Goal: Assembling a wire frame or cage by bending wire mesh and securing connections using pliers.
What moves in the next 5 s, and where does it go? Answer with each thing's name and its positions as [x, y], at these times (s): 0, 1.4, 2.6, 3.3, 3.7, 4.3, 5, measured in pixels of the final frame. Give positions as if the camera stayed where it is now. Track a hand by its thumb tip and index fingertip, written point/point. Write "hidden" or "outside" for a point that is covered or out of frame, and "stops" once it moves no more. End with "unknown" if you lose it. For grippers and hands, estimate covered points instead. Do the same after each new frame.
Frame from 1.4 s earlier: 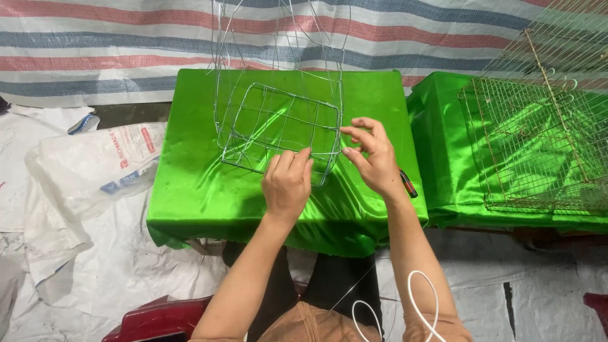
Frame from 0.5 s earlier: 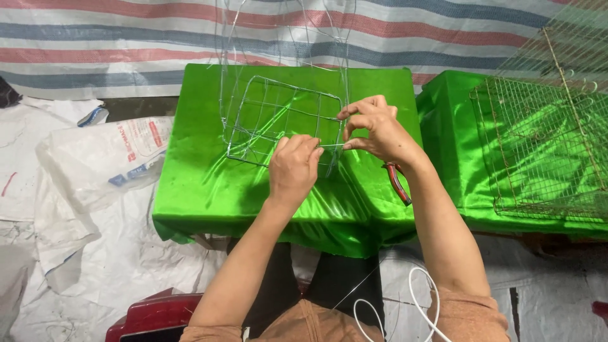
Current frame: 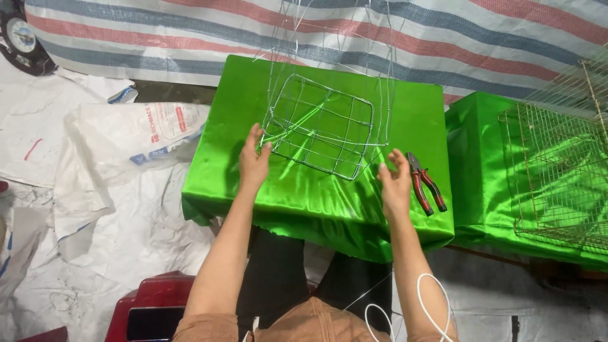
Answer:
silver wire cage frame: [325, 109] [345, 129] [350, 130] [351, 129] [346, 129] [351, 126] [356, 127]
left hand: [270, 145]/[258, 125] [313, 187]/[318, 186] [326, 198]/[327, 198] [326, 195]/[328, 196] [326, 196]/[329, 199] [368, 185]/[356, 173] [330, 182]/[320, 166]
right hand: [381, 165]/[394, 151] [327, 207]/[329, 200] [327, 214]/[335, 212] [333, 203]/[348, 186] [334, 199]/[339, 198] [342, 206]/[347, 210] [364, 184]/[364, 177]

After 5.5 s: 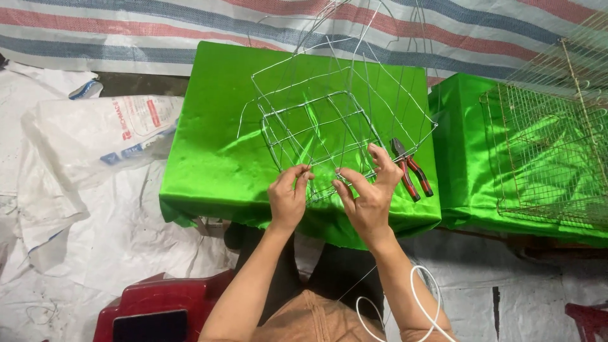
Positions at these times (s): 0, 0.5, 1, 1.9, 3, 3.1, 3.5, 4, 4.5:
silver wire cage frame: [333, 123] [330, 123] [334, 120] [325, 117] [323, 119] [323, 118] [320, 118] [324, 121] [328, 121]
left hand: [307, 173]/[311, 169] [300, 180]/[281, 161] [324, 203]/[321, 192] [323, 182]/[331, 198] [337, 179]/[327, 182] [335, 176]/[323, 186] [335, 179]/[326, 186] [309, 161]/[301, 148] [314, 150]/[309, 146]
right hand: [334, 177]/[340, 173] [338, 199]/[334, 187] [352, 191]/[349, 194] [332, 171]/[338, 179] [348, 158]/[341, 162] [345, 158]/[344, 166] [344, 155]/[331, 157] [328, 164]/[324, 169] [337, 152]/[338, 163]

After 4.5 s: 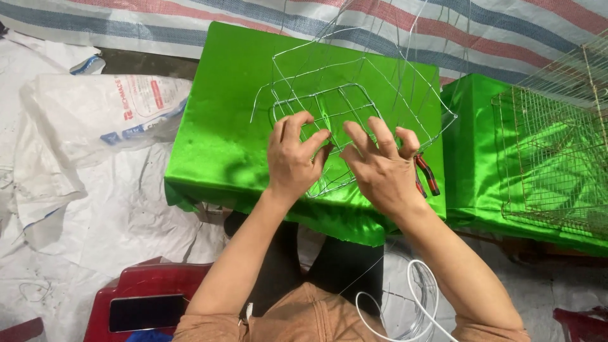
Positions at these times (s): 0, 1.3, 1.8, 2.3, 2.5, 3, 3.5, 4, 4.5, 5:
silver wire cage frame: [347, 112] [367, 112] [369, 111] [370, 114] [370, 113] [369, 110] stops
red and black pliers: [423, 169] [423, 169] [423, 169] [423, 169] [415, 161] [422, 173] [461, 179] [400, 209] [397, 209] [387, 203]
left hand: [331, 142]/[325, 137] [373, 170]/[375, 161] [374, 163]/[372, 161] [380, 170]/[368, 164] [382, 178]/[365, 164] [379, 170]/[360, 166] stops
right hand: [356, 145]/[356, 156] [393, 180]/[401, 170] [387, 173]/[399, 166] [413, 176]/[421, 177] [403, 174]/[413, 173] [415, 186]/[419, 187] [460, 195]/[453, 197] [389, 253]/[388, 229] [392, 252]/[393, 233] [385, 243]/[385, 228]

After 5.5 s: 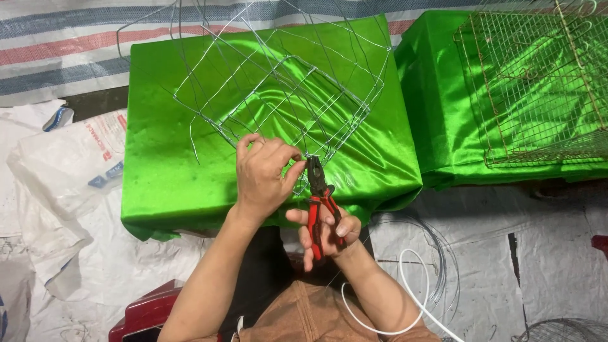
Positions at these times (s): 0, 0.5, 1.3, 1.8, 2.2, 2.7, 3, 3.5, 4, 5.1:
silver wire cage frame: [283, 97] [286, 93] [287, 89] [287, 89] [286, 89] [285, 84] [290, 90] [280, 89] [264, 90] [260, 102]
red and black pliers: [320, 200] [320, 197] [309, 191] [302, 195] [303, 193] [299, 188] [299, 186] [295, 187] [293, 195] [332, 198]
left hand: [309, 162]/[296, 159] [303, 160]/[291, 159] [294, 161]/[282, 161] [284, 162]/[280, 164] [287, 164]/[278, 165] [288, 164]/[277, 166] [287, 163]/[286, 154] [275, 182]/[284, 143] [271, 170]/[276, 138] [259, 163]/[251, 154]
right hand: [342, 236]/[336, 223] [337, 231]/[333, 222] [320, 229]/[314, 221] [313, 229]/[313, 229] [313, 227]/[286, 208] [308, 224]/[307, 225] [296, 218]/[299, 220] [293, 205]/[290, 206] [294, 222]/[284, 204] [282, 163]/[279, 168]

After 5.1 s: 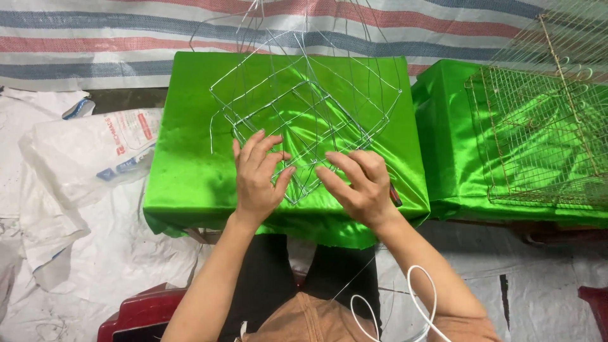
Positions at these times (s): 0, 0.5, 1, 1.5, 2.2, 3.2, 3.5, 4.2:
silver wire cage frame: [304, 114] [291, 112] [295, 112] [295, 113] [295, 116] [305, 112] [305, 112] [300, 115]
left hand: [295, 168]/[287, 159] [294, 167]/[290, 166] [298, 169]/[295, 164] [302, 169]/[295, 162] [306, 169]/[295, 172] [312, 174]/[306, 174] [308, 171]/[303, 175] [298, 159]/[298, 136]
right hand: [322, 168]/[319, 173] [304, 159]/[305, 160] [309, 164]/[308, 159] [317, 151]/[318, 154] [318, 149]/[318, 153] [331, 168]/[322, 155] [334, 178]/[333, 162] [332, 176]/[323, 164]

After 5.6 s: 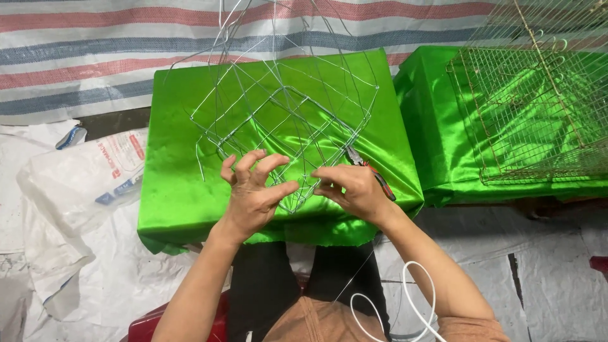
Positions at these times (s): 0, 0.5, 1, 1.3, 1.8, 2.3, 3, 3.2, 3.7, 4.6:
red and black pliers: [368, 171] [368, 171] [368, 171] [362, 170] [378, 208] [325, 201] [315, 209] [314, 208] [313, 211] [308, 207]
left hand: [290, 189]/[298, 188] [287, 186]/[292, 188] [299, 186]/[294, 178] [310, 190]/[305, 181] [293, 196]/[299, 185] [294, 186]/[297, 186] [289, 186]/[292, 189] stops
right hand: [314, 191]/[310, 172] [311, 191]/[309, 188] [361, 167]/[373, 167] [358, 188]/[369, 183] [371, 237]/[374, 227] [337, 239]/[326, 226] [327, 241]/[318, 235] [326, 240]/[321, 234] [323, 230]/[325, 233] [323, 213]/[312, 213]

